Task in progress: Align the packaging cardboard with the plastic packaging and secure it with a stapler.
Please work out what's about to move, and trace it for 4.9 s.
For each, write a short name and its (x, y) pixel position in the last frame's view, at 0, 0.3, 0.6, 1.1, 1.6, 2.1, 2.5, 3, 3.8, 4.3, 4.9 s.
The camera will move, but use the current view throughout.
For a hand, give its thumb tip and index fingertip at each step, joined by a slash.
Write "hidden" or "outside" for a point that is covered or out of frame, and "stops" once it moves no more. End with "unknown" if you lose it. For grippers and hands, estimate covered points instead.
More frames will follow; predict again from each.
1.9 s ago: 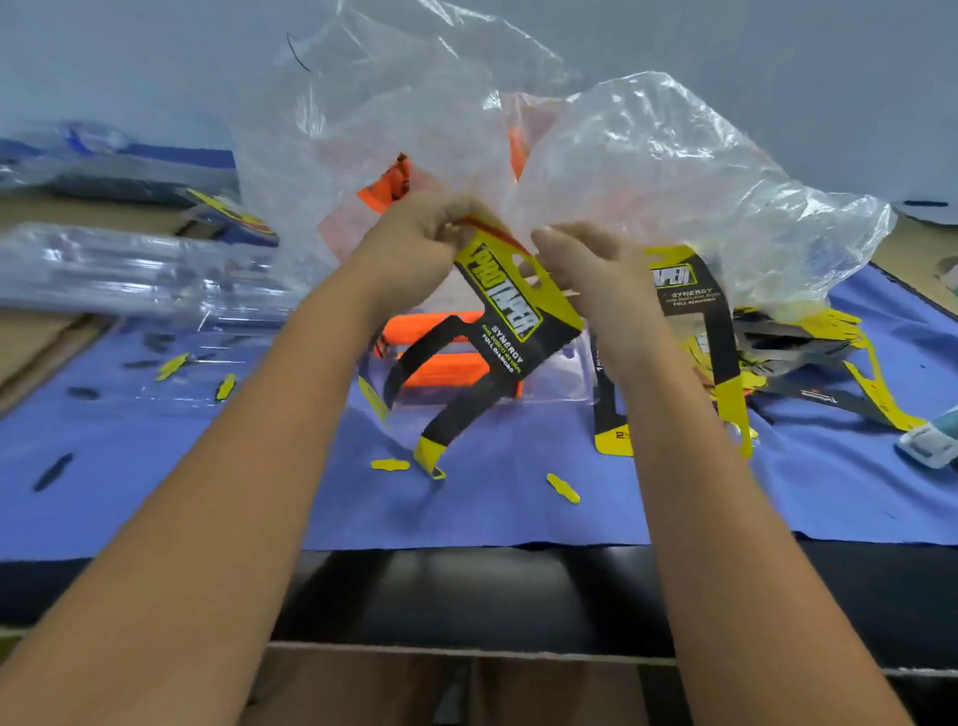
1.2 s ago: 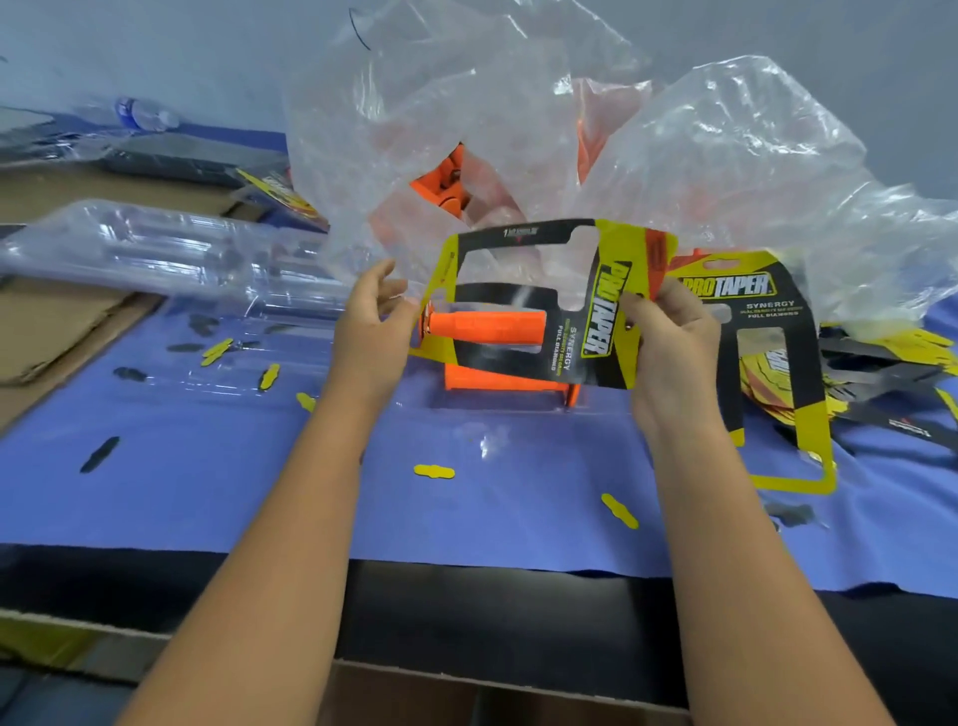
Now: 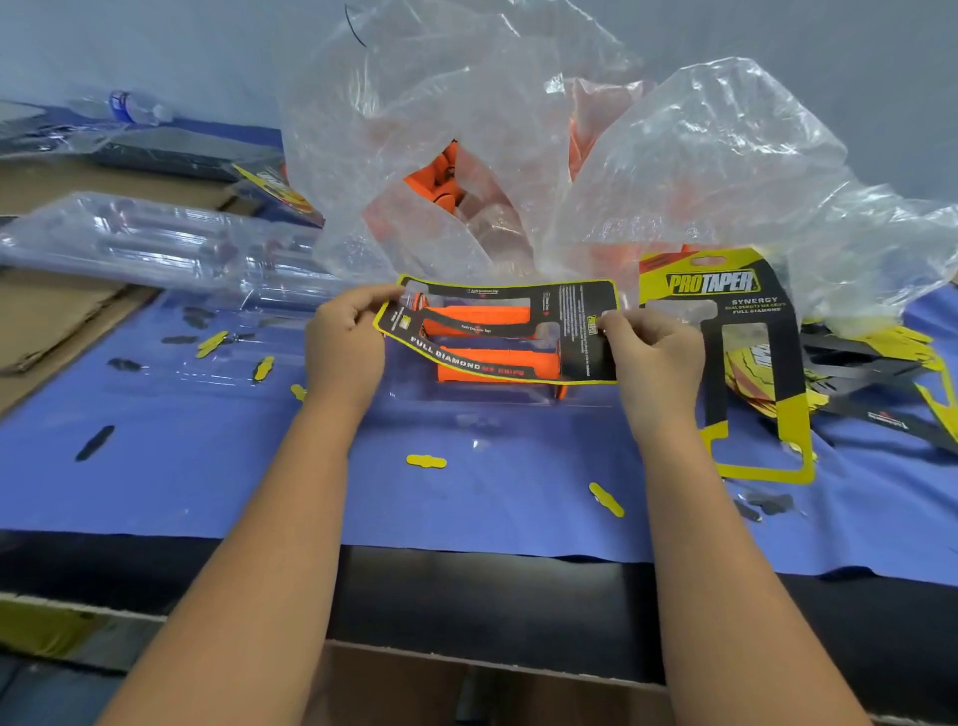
black and yellow ProTaper card: (501, 329) (508, 336) (513, 343) (519, 353) (523, 342) (518, 346) (528, 348) (523, 257) (512, 281) (496, 274) (475, 249)
clear plastic clamshell package: (506, 352) (506, 352) (510, 348) (520, 356) (520, 344) (512, 346) (531, 345) (516, 264) (508, 281) (493, 273) (473, 250)
orange handle grip: (474, 317) (474, 317) (474, 317) (478, 322) (494, 309) (487, 313) (487, 313) (471, 316) (540, 301) (513, 287) (484, 284)
orange handle grip: (501, 364) (501, 364) (501, 364) (496, 370) (508, 356) (504, 361) (518, 364) (494, 286) (488, 276) (472, 259) (447, 243)
left hand: (368, 317)/(400, 286) (380, 300)/(400, 301) (442, 331)/(427, 298) (481, 383)/(437, 274) (381, 318)/(328, 279) (269, 294)/(250, 283) (520, 425)/(533, 318) (439, 297)/(446, 258) (466, 343)/(487, 341) (445, 305)/(443, 310) (445, 302)/(455, 313)
right hand: (608, 313)/(593, 326) (613, 312)/(613, 297) (616, 331)/(626, 297) (581, 340)/(582, 343) (598, 344)/(602, 342) (590, 334)/(594, 333) (589, 348)/(592, 345) (628, 300)/(584, 302) (569, 314)/(568, 336) (530, 338)/(526, 343) (484, 376)/(494, 349)

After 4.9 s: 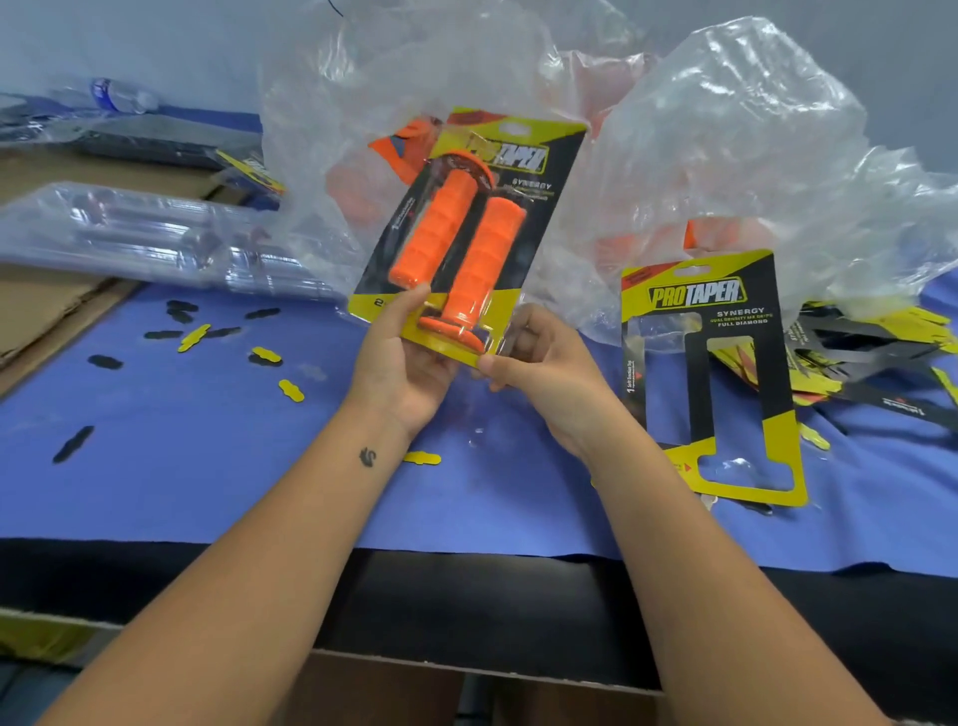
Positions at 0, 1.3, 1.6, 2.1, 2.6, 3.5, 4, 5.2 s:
black and yellow ProTaper card: (467, 232) (489, 207) (547, 226) (578, 240) (568, 244) (463, 196) (438, 215) (482, 273)
black and yellow ProTaper card: (709, 374) (807, 358) (769, 389) stops
clear plastic clamshell package: (467, 235) (488, 210) (547, 226) (577, 243) (567, 248) (463, 199) (438, 218) (482, 276)
orange handle grip: (479, 269) (502, 266) (558, 288) (584, 302) (578, 304) (475, 261) (447, 261) (479, 303)
orange handle grip: (436, 225) (452, 212) (513, 226) (544, 237) (539, 240) (425, 202) (397, 215) (456, 247)
teal and white stapler: hidden outside outside outside outside (550, 249) (530, 340) (517, 391)
left hand: (436, 289)/(448, 301) (472, 283)/(479, 285) (519, 299)/(527, 305) (544, 308)/(562, 317) (541, 312)/(544, 316) (446, 281)/(449, 280) (420, 280)/(428, 278) (446, 294)/(444, 295)
right hand: (480, 366)/(489, 338) (648, 336)/(641, 360) outside outside (955, 329)/outside (517, 286)/(560, 233) (546, 283)/(489, 310) (477, 352)/(484, 380)

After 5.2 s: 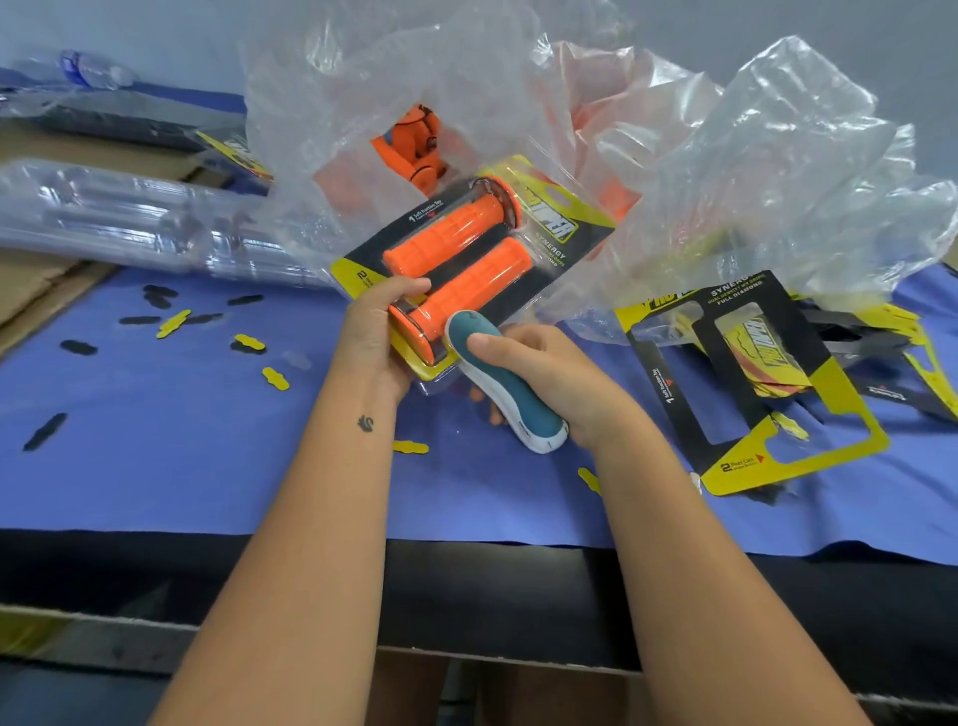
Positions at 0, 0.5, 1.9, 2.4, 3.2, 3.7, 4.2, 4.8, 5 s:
black and yellow ProTaper card: (472, 262) (483, 246) (428, 213) (544, 259) (493, 341) (507, 230) (512, 267) (500, 259) (504, 260)
clear plastic clamshell package: (472, 265) (483, 246) (428, 216) (547, 262) (496, 344) (507, 233) (512, 270) (500, 265) (504, 266)
orange handle grip: (469, 292) (487, 261) (425, 243) (478, 286) (456, 292) (541, 181) (542, 241) (532, 235) (534, 236)
orange handle grip: (446, 235) (475, 214) (400, 196) (513, 234) (516, 307) (548, 237) (534, 273) (522, 266) (524, 267)
teal and white stapler: (506, 380) (510, 359) (523, 369) (503, 381) (503, 381) (503, 381) (503, 381) (500, 372) (485, 368)
left hand: (435, 283)/(433, 284) (403, 244)/(444, 244) (401, 256)/(388, 246) (418, 266)/(429, 270) (432, 300)/(411, 266) (364, 239)/(428, 249) (447, 308)/(445, 292) (430, 286)/(425, 282) (414, 270)/(430, 280)
right hand: (467, 341)/(473, 369) (489, 296)/(466, 332) (486, 322)/(499, 354) (603, 296)/(597, 296) (542, 283)/(516, 296) (549, 280)/(561, 277) (518, 302)/(509, 319) (470, 382)/(474, 377) (473, 364)/(439, 357)

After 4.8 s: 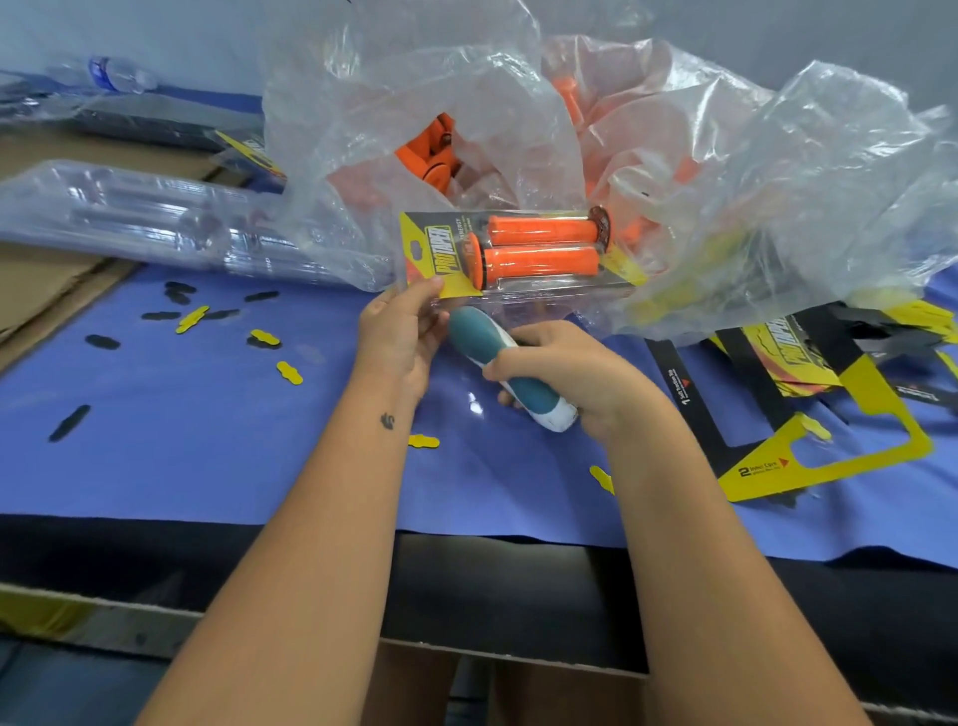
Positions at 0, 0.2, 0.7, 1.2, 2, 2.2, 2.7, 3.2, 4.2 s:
clear plastic clamshell package: (512, 260) (517, 261) (513, 263) (513, 257) (519, 254) (524, 252) (532, 252) (524, 260) (523, 274)
orange handle grip: (534, 262) (536, 263) (538, 264) (537, 264) (548, 262) (555, 262) (566, 262) (553, 265) (551, 273)
teal and white stapler: (510, 368) (495, 364) (495, 346) (492, 329) (541, 338) (538, 335) (535, 322) (516, 329) (501, 352)
left hand: (441, 282)/(436, 278) (426, 266)/(441, 276) (423, 259)/(420, 302) (424, 264)/(441, 296) (461, 265)/(424, 309) (472, 256)/(435, 306) (479, 254)/(483, 310) (455, 257)/(478, 283) (491, 256)/(476, 303)
right hand: (481, 378)/(485, 373) (483, 360)/(450, 353) (483, 280)/(449, 325) (471, 256)/(437, 309) (532, 263)/(489, 305) (536, 257)/(483, 306) (516, 244)/(477, 300) (512, 256)/(468, 296) (481, 279)/(459, 301)

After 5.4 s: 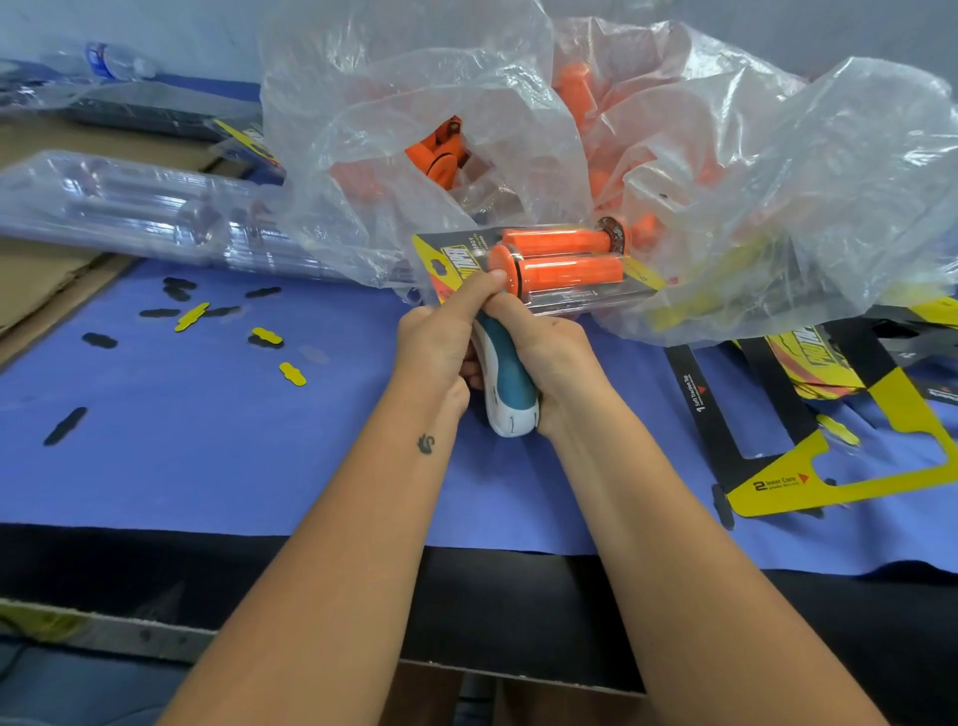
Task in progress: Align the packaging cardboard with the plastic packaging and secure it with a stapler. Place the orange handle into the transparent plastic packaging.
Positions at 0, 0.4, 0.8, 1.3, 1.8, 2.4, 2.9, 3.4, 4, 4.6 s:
black and yellow ProTaper card: (534, 265) (535, 264) (522, 253) (511, 250) (548, 239) (559, 283) (858, 361) outside outside outside
black and yellow ProTaper card: (805, 407) (805, 407) (805, 407) (805, 407) (805, 407) (805, 407) (773, 402) (753, 399) (716, 405) (772, 409)
clear plastic clamshell package: (534, 269) (535, 269) (522, 257) (511, 253) (548, 242) (560, 288) (865, 368) outside outside outside
orange handle grip: (560, 241) (560, 239) (557, 221) (535, 218) (580, 207) (509, 222) (762, 261) outside outside outside
orange handle grip: (561, 271) (563, 270) (560, 258) (538, 260) (582, 254) (597, 260) (917, 311) outside outside outside
teal and white stapler: (506, 371) (515, 359) (514, 393) (527, 382) (561, 352) stops
left hand: (503, 278)/(489, 300) (474, 273)/(483, 301) (466, 263)/(481, 265) (483, 299)/(472, 284) (519, 293)/(515, 277) (463, 236)/(481, 225) (735, 197)/(733, 219) (915, 421)/(891, 419) (768, 362)/(797, 339) (553, 342)/(593, 351)
right hand: (470, 300)/(470, 331) (488, 295)/(473, 335) (470, 362)/(462, 377) (482, 333)/(489, 354) (594, 267)/(576, 260) (633, 240)/(620, 240) outside/(953, 284) outside (835, 337)/(814, 350) (755, 251)/(782, 217)

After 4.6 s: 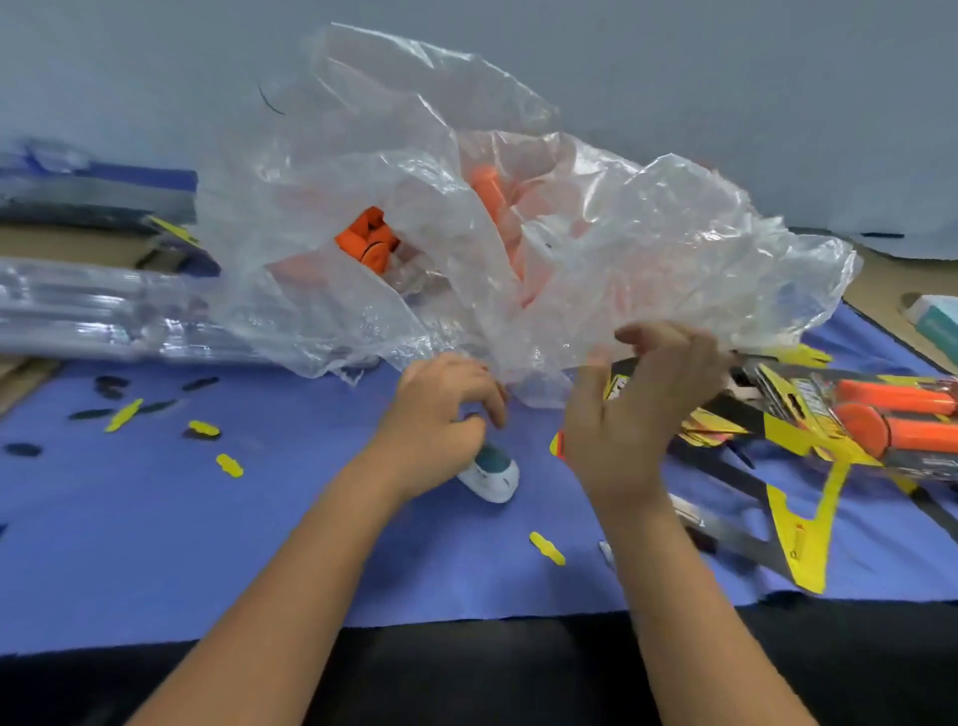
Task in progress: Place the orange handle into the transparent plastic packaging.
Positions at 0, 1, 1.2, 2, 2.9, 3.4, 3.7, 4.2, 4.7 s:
stack of clear plastic clamshells: (112, 314) (120, 324) (124, 349) (136, 365) (98, 369) (104, 377) (105, 379) (98, 377) (110, 376)
clear plastic clamshell package: hidden hidden hidden hidden hidden (148, 336) (151, 330) (110, 321) (243, 306)
left hand: (466, 424)/(502, 428) (294, 349)/(277, 327) (269, 380)/(267, 358) (308, 350)/(255, 393) (310, 290)/(262, 337) (301, 368)/(315, 356) (294, 365)/(298, 362) (329, 373)/(298, 354) (330, 429)/(320, 371)
right hand: (610, 346)/(624, 322) (331, 409)/(318, 345) (338, 396)/(334, 368) (276, 452)/(315, 446) (350, 391)/(335, 373) (374, 378)/(364, 362) (381, 377)/(368, 348) (363, 362)/(367, 349) (438, 331)/(436, 330)

